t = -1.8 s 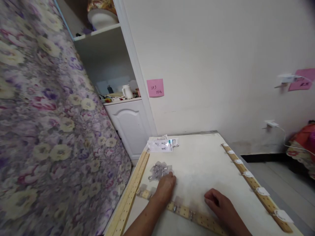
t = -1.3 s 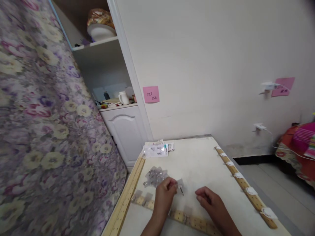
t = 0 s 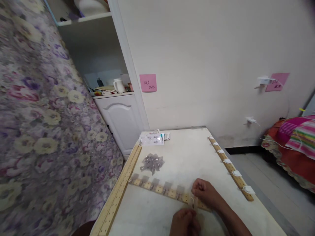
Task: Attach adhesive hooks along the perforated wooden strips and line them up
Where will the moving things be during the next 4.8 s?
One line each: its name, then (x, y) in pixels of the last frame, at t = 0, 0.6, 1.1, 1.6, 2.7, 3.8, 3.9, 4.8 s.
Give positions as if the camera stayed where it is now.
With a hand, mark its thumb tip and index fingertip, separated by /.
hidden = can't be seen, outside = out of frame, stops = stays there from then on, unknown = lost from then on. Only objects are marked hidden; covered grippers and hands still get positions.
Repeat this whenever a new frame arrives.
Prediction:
right hand: (193, 191)/(195, 192) (195, 192)/(195, 193) (197, 193)/(197, 193) (196, 196)/(197, 193) (196, 199)/(196, 192) (201, 187)/(201, 186) (205, 185)/(203, 186) (200, 182)/(202, 186)

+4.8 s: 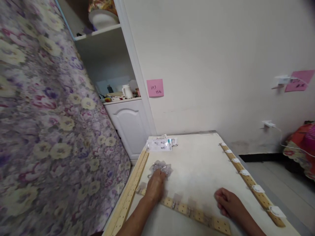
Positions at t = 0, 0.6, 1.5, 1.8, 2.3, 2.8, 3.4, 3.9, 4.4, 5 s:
clear adhesive hook: hidden (167, 168) (172, 172) (181, 171) (211, 203) (229, 214) (229, 223) (227, 221) stops
left hand: (163, 179)/(167, 180) (162, 168)/(164, 171) (168, 169)/(169, 172) (175, 168)/(174, 169) (206, 195)/(206, 195) (217, 217)/(217, 220) (233, 231)/outside (228, 231)/outside stops
right hand: (214, 195)/(217, 200) (213, 194)/(217, 199) (215, 195)/(216, 198) (212, 190)/(212, 191) (211, 195)/(211, 194) (226, 203)/(230, 208) (225, 211)/(231, 215) (226, 213)/(229, 214) (226, 217)/(229, 214) (227, 220)/(230, 214)

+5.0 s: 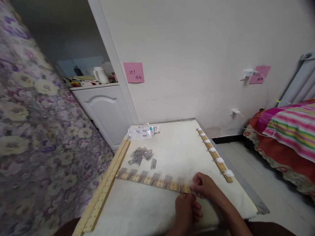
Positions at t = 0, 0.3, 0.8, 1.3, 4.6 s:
perforated wooden strip with clear hooks: (156, 182) (156, 182) (156, 182) (156, 182) (197, 145)
left hand: (194, 194)/(195, 198) (194, 197)/(196, 199) (193, 201)/(195, 202) (167, 216)/(166, 224) unknown
right hand: (193, 188)/(196, 183) (193, 189)/(196, 183) (192, 188)/(195, 184) (189, 176)/(189, 179) (200, 148)/(202, 143)

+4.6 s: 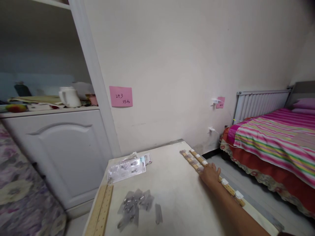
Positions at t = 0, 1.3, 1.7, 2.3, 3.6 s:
perforated wooden strip with clear hooks: (201, 170) (202, 171) (206, 175) (209, 181) (209, 181)
bare perforated wooden strip: (104, 214) (104, 214) (104, 214) (104, 214) outside
right hand: (205, 173)/(204, 166) (206, 174)/(204, 168) (206, 173)/(205, 170) outside outside

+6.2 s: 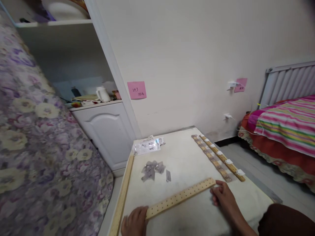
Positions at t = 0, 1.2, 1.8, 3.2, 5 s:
bare perforated wooden strip: (177, 199) (182, 200) (180, 202) (179, 207) (179, 207)
clear adhesive hook: (168, 176) (168, 176) (169, 177) outside outside
left hand: (140, 218)/(146, 208) (139, 224)/(148, 209) (141, 225)/(147, 210) (149, 230)/(153, 232) outside
right hand: (212, 186)/(215, 183) (216, 190)/(218, 186) (170, 186)/(167, 171) outside/(154, 223) outside/(154, 220)

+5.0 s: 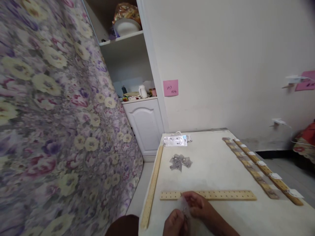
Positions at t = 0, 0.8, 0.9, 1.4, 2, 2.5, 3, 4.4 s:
clear adhesive hook: (184, 208) (168, 198) (166, 197) (165, 196) stops
left hand: (183, 210)/(184, 225) (166, 200)/(167, 211) (165, 198)/(166, 209) (163, 197)/(165, 206) (163, 196)/(167, 206) (163, 195)/(167, 207) (163, 196)/(167, 206) (163, 200)/(166, 206)
right hand: (189, 212)/(183, 197) (171, 191)/(170, 191) (170, 191)/(168, 190) (169, 189)/(167, 189) (169, 189)/(168, 190) (166, 194)/(167, 189) (167, 193)/(167, 189) (169, 189)/(170, 184)

